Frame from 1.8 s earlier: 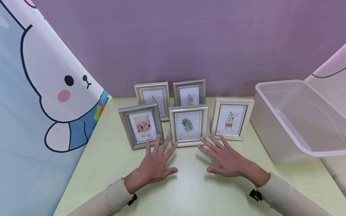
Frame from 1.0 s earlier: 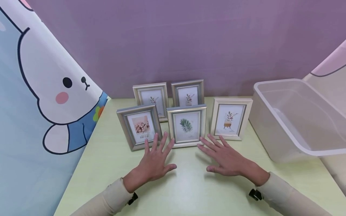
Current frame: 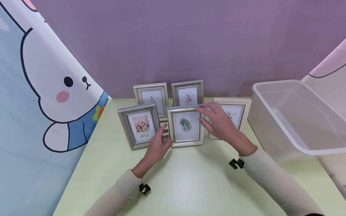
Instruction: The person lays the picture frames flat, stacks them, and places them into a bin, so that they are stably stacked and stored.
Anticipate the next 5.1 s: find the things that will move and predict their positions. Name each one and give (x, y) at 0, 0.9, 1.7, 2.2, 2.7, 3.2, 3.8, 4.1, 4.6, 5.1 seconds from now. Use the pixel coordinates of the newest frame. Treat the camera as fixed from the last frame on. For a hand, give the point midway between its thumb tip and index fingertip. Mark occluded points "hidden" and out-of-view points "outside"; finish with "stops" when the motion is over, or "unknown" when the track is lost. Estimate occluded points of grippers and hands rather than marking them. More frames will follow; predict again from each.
silver picture frame with green leaf print: (186, 126) (186, 126) (188, 126) (187, 129) (187, 133) (187, 137) (188, 139) (189, 137) (192, 138) (193, 141)
left hand: (169, 132) (170, 131) (169, 129) (168, 128) (171, 126) (175, 128) (176, 130) (169, 125) (167, 123) (169, 125)
right hand: (196, 114) (184, 109) (194, 110) (202, 119) (206, 126) (208, 129) (208, 133) (213, 133) (217, 134) (219, 136)

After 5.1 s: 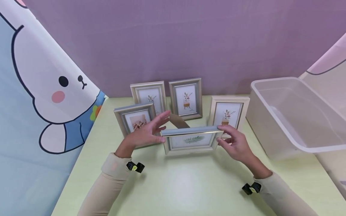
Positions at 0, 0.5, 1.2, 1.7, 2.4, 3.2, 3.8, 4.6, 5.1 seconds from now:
silver picture frame with green leaf print: (191, 140) (190, 139) (191, 138) (191, 138) (192, 137) (192, 140) (194, 149) (196, 155) (196, 157)
left hand: (167, 124) (166, 124) (165, 125) (166, 127) (167, 131) (168, 129) (172, 132) (174, 139) (176, 140)
right hand: (217, 135) (216, 134) (216, 134) (216, 133) (217, 133) (217, 132) (217, 136) (215, 141) (215, 144)

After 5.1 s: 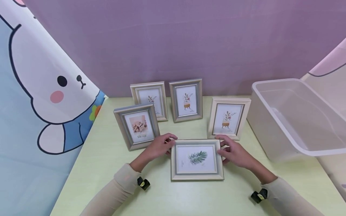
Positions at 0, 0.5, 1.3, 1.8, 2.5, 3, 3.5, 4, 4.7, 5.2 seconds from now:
left hand: (176, 141) (177, 142) (177, 144) (177, 144) (180, 139) (193, 132) (205, 127) (211, 127) (210, 127) (207, 123)
right hand: (215, 145) (214, 146) (213, 147) (214, 149) (218, 142) (223, 124) (221, 103) (218, 100) (217, 101) (220, 97)

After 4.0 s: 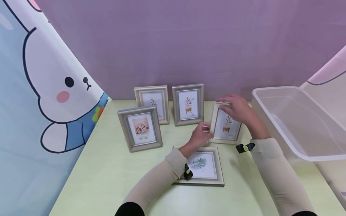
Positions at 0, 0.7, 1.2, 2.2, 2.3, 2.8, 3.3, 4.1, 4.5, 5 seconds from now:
cream picture frame with potted plant print: (229, 123) (229, 124) (227, 122) (215, 121) (212, 121) (203, 123) (201, 126) (202, 126) (203, 128) (203, 131)
left hand: (212, 130) (211, 130) (208, 127) (197, 114) (196, 113) (193, 112) (192, 115) (181, 111) stops
right hand: (219, 104) (218, 105) (221, 101) (228, 102) (228, 105) (225, 112) (223, 119) (227, 121) (229, 122) (230, 123)

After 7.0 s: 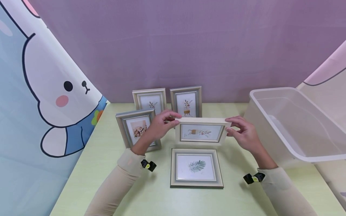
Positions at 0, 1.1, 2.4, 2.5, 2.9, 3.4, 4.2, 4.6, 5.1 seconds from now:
cream picture frame with potted plant print: (201, 132) (197, 143) (196, 160) (196, 160) (196, 162) stops
left hand: (179, 120) (176, 124) (175, 142) (175, 142) (175, 144) (175, 146) (174, 145) (169, 142) (148, 136)
right hand: (226, 126) (220, 129) (213, 144) (213, 144) (212, 147) (213, 148) (213, 148) (212, 139) (200, 124)

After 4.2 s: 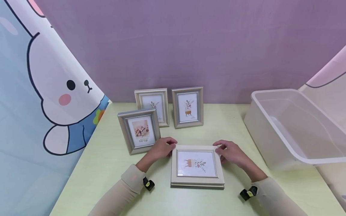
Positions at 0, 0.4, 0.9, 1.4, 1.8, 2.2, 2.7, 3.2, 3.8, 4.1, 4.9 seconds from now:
silver picture frame with pink flower print: (141, 131) (141, 131) (141, 131) (141, 131) (141, 131) (141, 131) (141, 131) (141, 131) (142, 125) (145, 123) (157, 121)
left hand: (175, 145) (170, 142) (149, 136) (119, 132) (121, 139) (125, 141) (126, 141) (126, 141) (125, 136) (128, 133) (135, 125)
right hand: (214, 149) (213, 139) (201, 124) (174, 115) (159, 112) (153, 113) (153, 113) (153, 113) (155, 106) (161, 104) (179, 110)

